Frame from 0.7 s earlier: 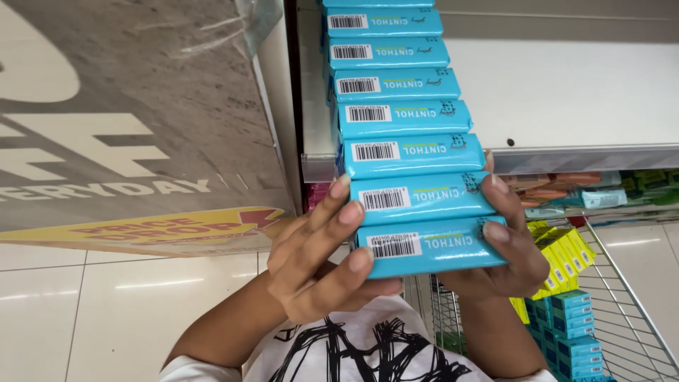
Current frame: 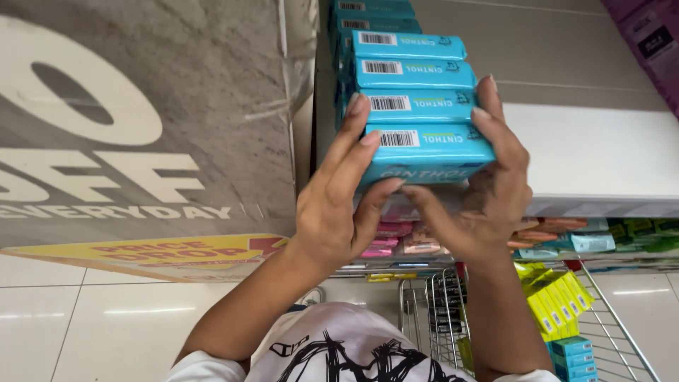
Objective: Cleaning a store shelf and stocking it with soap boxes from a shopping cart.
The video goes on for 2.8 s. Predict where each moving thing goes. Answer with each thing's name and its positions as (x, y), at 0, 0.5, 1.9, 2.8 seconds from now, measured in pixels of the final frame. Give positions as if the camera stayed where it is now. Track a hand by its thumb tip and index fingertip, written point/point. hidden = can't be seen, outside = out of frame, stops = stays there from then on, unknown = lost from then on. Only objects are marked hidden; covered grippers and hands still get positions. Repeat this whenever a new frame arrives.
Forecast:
bunch of blue Cinthol soap boxes: (417, 98) (400, 40) outside outside
left hand: (396, 177)/(369, 135) (368, 125)/(350, 61) (409, 91)/(363, 6) (438, 123)/(418, 47)
right hand: (407, 175)/(484, 121) (429, 115)/(454, 65) (417, 49)/outside (447, 107)/(442, 42)

